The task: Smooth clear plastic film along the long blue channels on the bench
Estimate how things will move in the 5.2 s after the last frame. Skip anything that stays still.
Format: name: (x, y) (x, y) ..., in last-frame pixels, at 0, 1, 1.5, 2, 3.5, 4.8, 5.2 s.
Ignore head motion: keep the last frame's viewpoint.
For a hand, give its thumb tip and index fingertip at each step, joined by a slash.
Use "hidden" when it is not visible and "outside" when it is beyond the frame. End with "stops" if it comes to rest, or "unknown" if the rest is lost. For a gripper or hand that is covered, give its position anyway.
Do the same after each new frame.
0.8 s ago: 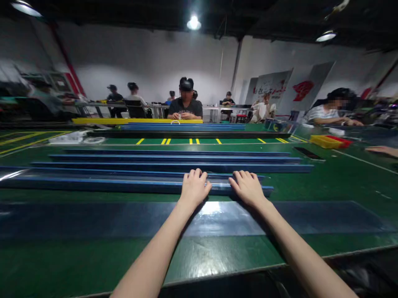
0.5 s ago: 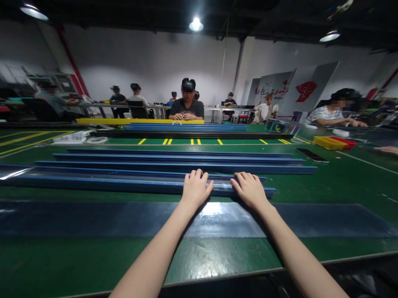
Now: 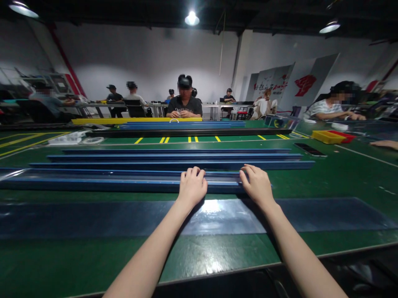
long blue channel: (117, 182) (124, 182) (124, 182) (126, 182) (131, 182) stops
clear plastic film strip: (120, 179) (127, 178) (127, 178) (129, 178) (133, 177) stops
left hand: (204, 179)/(205, 176) (202, 179)/(204, 177) (205, 182)/(211, 180) (240, 189)/(235, 181) (236, 187)/(237, 181) (237, 187)/(233, 187) (236, 188)/(233, 188)
right hand: (241, 173)/(240, 172) (258, 174)/(263, 170) (257, 174)/(261, 171) (260, 173)/(259, 172) (261, 176)/(260, 177) (261, 178)/(259, 181) (260, 179)/(259, 182)

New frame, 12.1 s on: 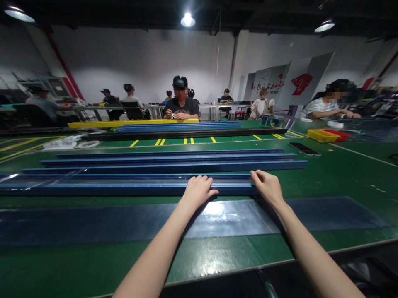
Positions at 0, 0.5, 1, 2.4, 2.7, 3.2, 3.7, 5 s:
left hand: (217, 192)/(209, 187) (212, 193)/(204, 186) (205, 194)/(198, 186) (206, 192)/(202, 188) (206, 192)/(201, 188) (205, 192)/(200, 186) (206, 192)/(198, 188) (202, 192)/(195, 188)
right hand: (251, 173)/(252, 182) (221, 176)/(227, 182) (220, 178)/(227, 186) (232, 176)/(236, 185) (232, 176)/(236, 185) (233, 176)/(237, 184) (233, 176)/(237, 184) (250, 174)/(253, 182)

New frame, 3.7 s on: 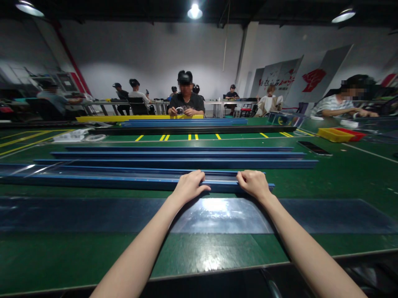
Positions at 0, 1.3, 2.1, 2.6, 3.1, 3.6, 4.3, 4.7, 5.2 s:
long blue channel: (124, 178) (132, 179) (133, 179) (132, 179) (134, 179) stops
clear plastic film strip: (127, 175) (133, 176) (134, 176) (134, 176) (136, 176) stops
right hand: (238, 173)/(242, 182) (256, 172)/(259, 181) (229, 174)/(232, 182) (230, 173)/(233, 181) (237, 173)/(240, 183) (241, 173)/(244, 183) stops

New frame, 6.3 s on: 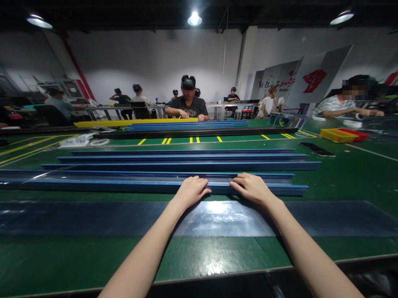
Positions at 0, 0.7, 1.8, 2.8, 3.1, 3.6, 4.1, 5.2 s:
long blue channel: (140, 182) (139, 183) (140, 182) (152, 184) (153, 183) (154, 183) (167, 183) (166, 183)
clear plastic film strip: (142, 179) (141, 179) (142, 179) (153, 181) (154, 180) (155, 180) (167, 179) (166, 179)
right hand: (231, 183)/(232, 185) (232, 188)/(236, 188) (232, 187)/(239, 189) (242, 188)/(251, 188) (231, 189)/(239, 187) (226, 188)/(231, 187) (240, 186)/(247, 188) (241, 186)/(248, 188)

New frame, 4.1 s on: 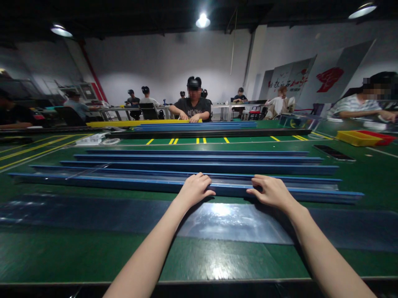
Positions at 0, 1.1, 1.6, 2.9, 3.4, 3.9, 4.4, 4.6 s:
long blue channel: (174, 183) (173, 183) (173, 183) (173, 184) (173, 183) (178, 183) (189, 184) (188, 184)
clear plastic film strip: (174, 179) (173, 179) (174, 179) (174, 179) (173, 179) (178, 179) (188, 180) (187, 180)
right hand: (248, 189)/(255, 191) (250, 189)/(257, 191) (249, 189)/(256, 191) (249, 189)/(251, 188) (233, 189)/(237, 191) (239, 188)/(245, 191) (253, 189)/(258, 191) (246, 191)/(252, 191)

